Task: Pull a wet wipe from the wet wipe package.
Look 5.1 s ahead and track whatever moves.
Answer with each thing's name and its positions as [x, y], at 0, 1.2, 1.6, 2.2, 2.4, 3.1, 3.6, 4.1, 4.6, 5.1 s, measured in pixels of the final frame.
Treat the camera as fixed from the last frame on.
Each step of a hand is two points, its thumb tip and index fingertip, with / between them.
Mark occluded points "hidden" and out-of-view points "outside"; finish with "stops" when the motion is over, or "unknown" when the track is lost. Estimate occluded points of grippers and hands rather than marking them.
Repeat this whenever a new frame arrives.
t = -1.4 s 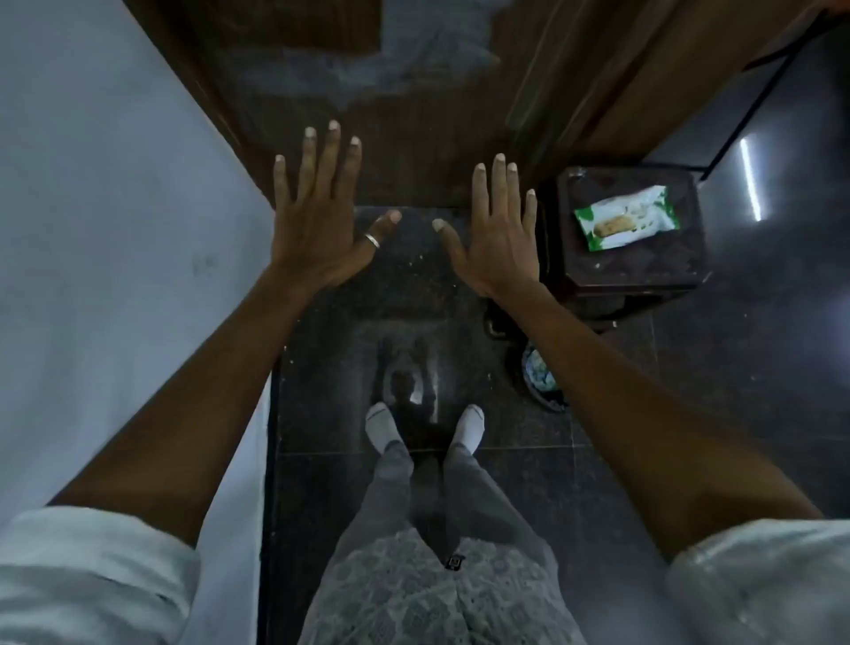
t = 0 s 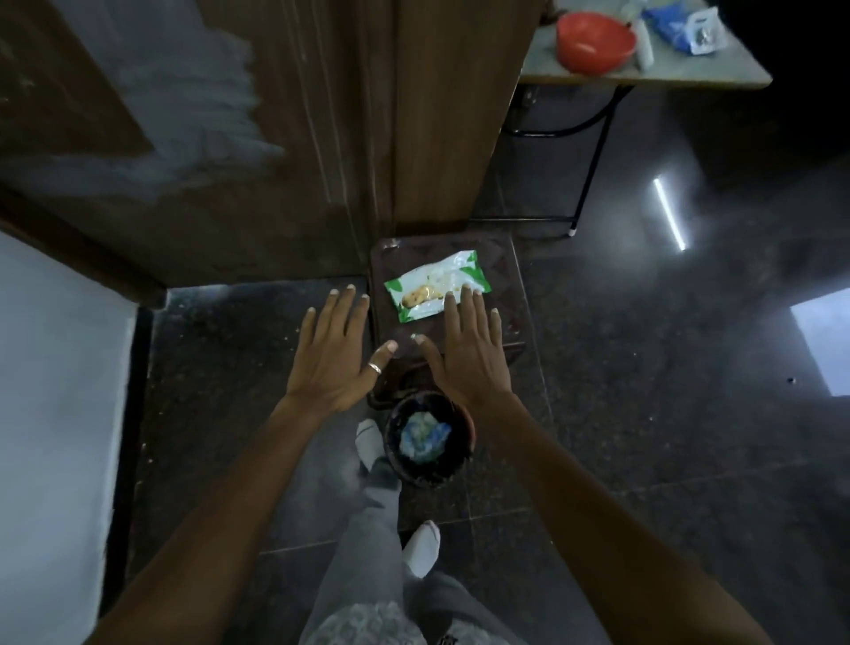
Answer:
white wet wipe: hidden hidden hidden hidden hidden hidden [439, 270] [438, 265] [433, 252] [341, 303]
left hand: [389, 343]/[359, 297] [435, 301]/[424, 274] [433, 300]/[424, 268] [431, 302]/[424, 269] [432, 303]/[424, 268] [432, 303]/[424, 269] [432, 301]/[422, 270] [432, 294]/[422, 268] [426, 265]/[430, 258] [327, 319]/[334, 313]
right hand: [423, 335]/[455, 296] [450, 280]/[447, 275] [455, 282]/[446, 278] [461, 281]/[452, 272] [460, 276]/[451, 268] [456, 279]/[454, 273] [445, 274]/[439, 266] [444, 269]/[442, 264] [435, 256]/[434, 249] [347, 305]/[347, 294]

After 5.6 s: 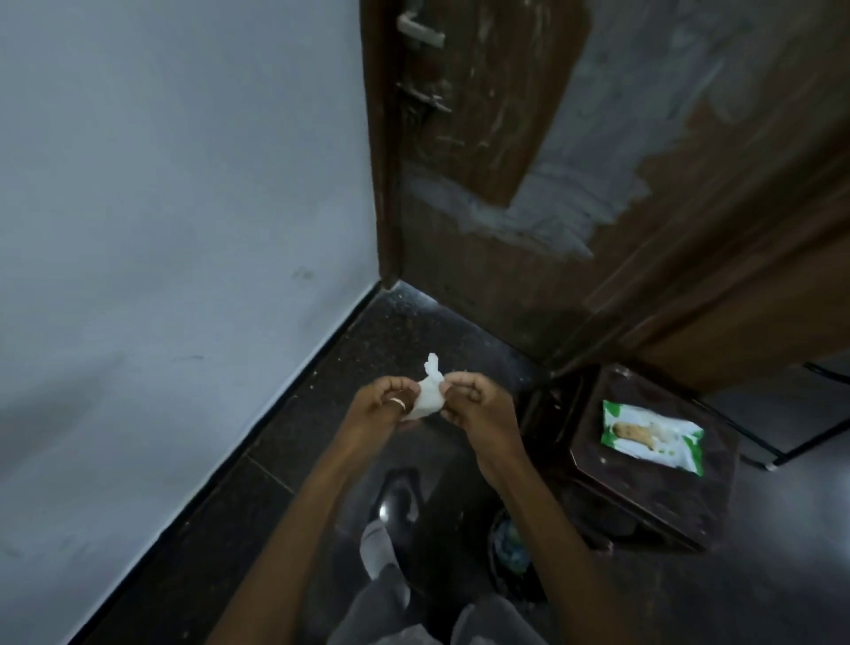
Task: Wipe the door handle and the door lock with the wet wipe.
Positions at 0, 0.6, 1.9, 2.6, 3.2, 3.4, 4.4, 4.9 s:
white wet wipe: [428, 391] [383, 278] [378, 131] [386, 128] [405, 131] [412, 138] [430, 121] [432, 100]
left hand: [412, 392]/[419, 394] [359, 269]/[372, 268] [358, 112]/[362, 108] [351, 106]/[363, 103] [382, 111]/[390, 101] [389, 134]/[391, 120] [407, 95]/[407, 105] [428, 126]/[439, 110]
right hand: [443, 389]/[442, 382] [396, 270]/[394, 268] [411, 138]/[409, 134] [423, 134]/[419, 120] [439, 131]/[434, 126] [436, 145]/[443, 129] [454, 111]/[452, 132] [431, 91]/[428, 104]

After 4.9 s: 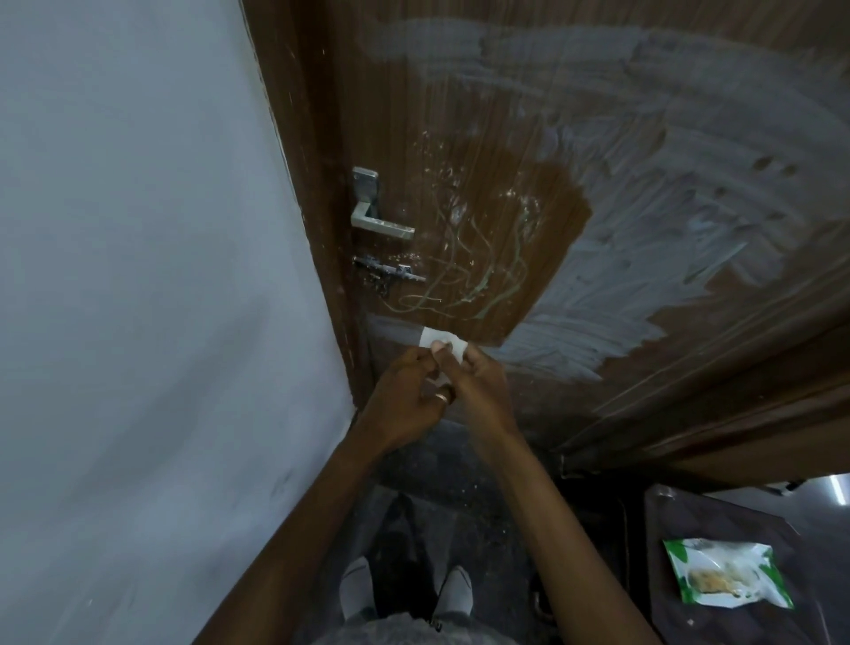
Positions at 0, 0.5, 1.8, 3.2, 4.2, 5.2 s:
white wet wipe: [442, 347] [422, 353] [371, 194] [397, 231] [353, 217] [359, 208]
left hand: [448, 385]/[452, 353] [404, 340]/[402, 331] [361, 261]/[364, 249] [355, 238]/[350, 218] [347, 239]/[345, 224] [353, 227]/[350, 215]
right hand: [441, 343]/[435, 346] [428, 342]/[421, 339] [388, 198]/[375, 179] [427, 253]/[402, 226] [372, 243]/[356, 221] [374, 218]/[362, 208]

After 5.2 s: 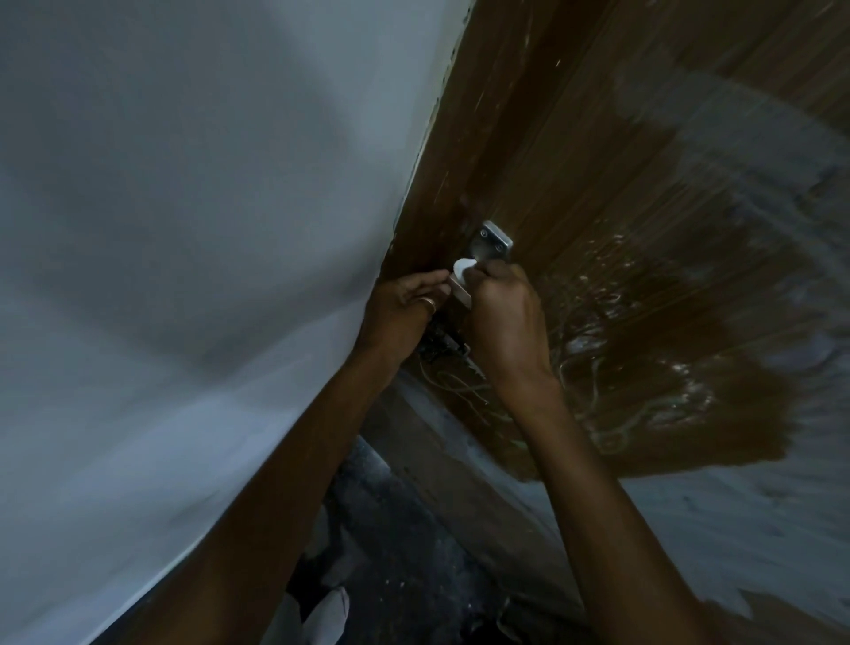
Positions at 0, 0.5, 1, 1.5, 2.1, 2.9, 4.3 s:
white wet wipe: [465, 271] [474, 218] [517, 246] [514, 257] [477, 264] [451, 276] [452, 291]
right hand: [478, 293]/[468, 272] [489, 254]/[486, 233] [530, 277]/[526, 253] [524, 287]/[523, 259] [498, 296]/[497, 284] [450, 289]/[454, 289] [456, 319]/[459, 291]

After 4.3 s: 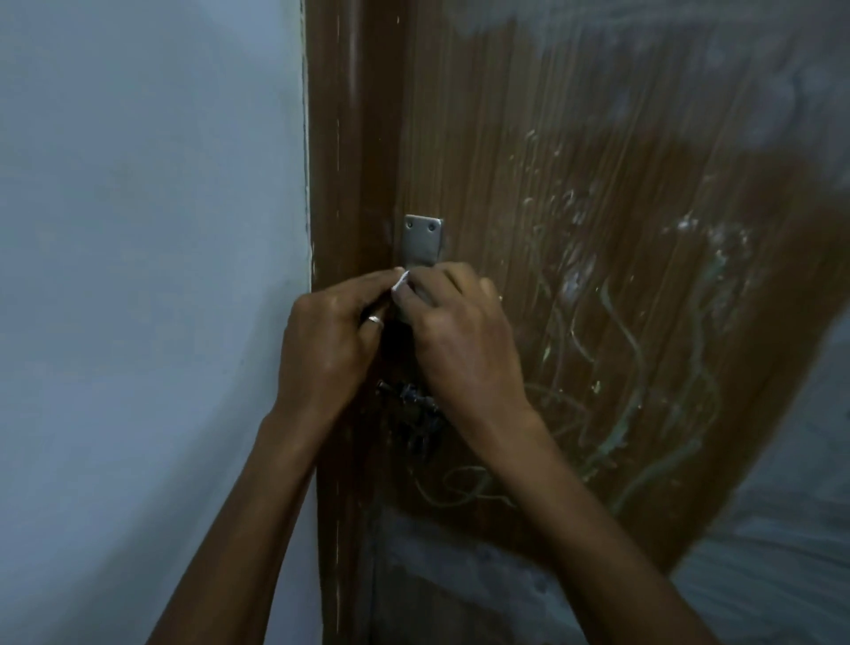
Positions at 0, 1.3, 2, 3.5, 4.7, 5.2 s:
white wet wipe: [401, 282] [404, 284] [411, 207] [432, 298] [402, 215] [393, 242]
left hand: [388, 301]/[402, 262] [390, 289]/[398, 257] stops
right hand: [419, 310]/[410, 286] [415, 308]/[404, 278] [440, 223]/[431, 215] [460, 351]/[447, 303] [431, 242]/[418, 219] [403, 251]/[406, 241]

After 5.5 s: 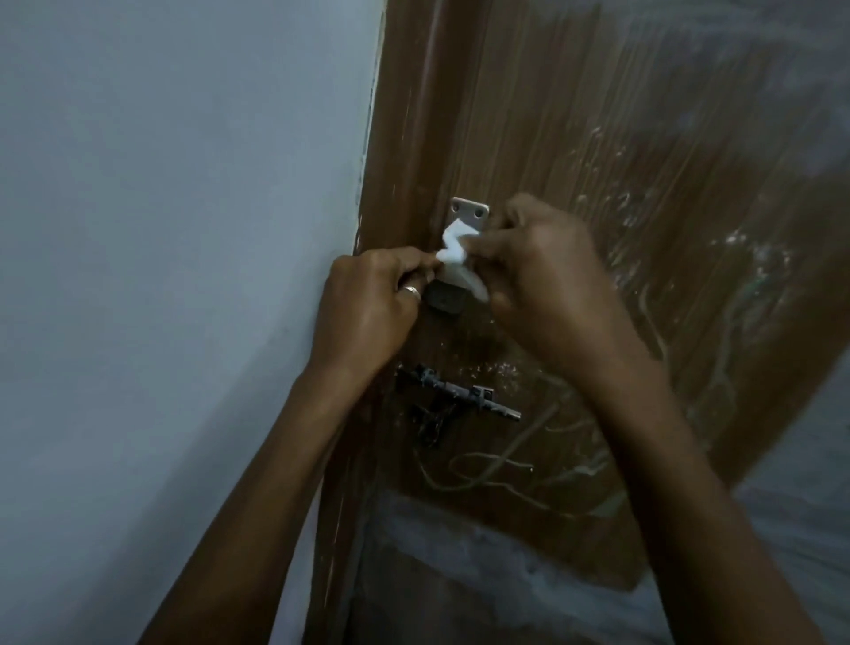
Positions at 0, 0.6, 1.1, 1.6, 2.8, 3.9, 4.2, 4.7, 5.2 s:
white wet wipe: [458, 251] [451, 321] [446, 303] [472, 388] [538, 309] [400, 372] [426, 382] stops
left hand: [425, 272]/[437, 244] [430, 268]/[435, 242] [429, 264]/[433, 241] [430, 267]/[432, 242] [430, 271]/[431, 243] [400, 465]/[401, 433] [412, 457]/[407, 427] [413, 462]/[421, 433] [418, 463]/[425, 446]
right hand: [465, 264]/[461, 250] [459, 354]/[461, 315] [458, 324]/[462, 292] [490, 415]/[486, 368] [552, 307]/[559, 280] [426, 390]/[417, 385] [443, 390]/[439, 384] [445, 404]/[438, 391] [448, 409]/[443, 390]

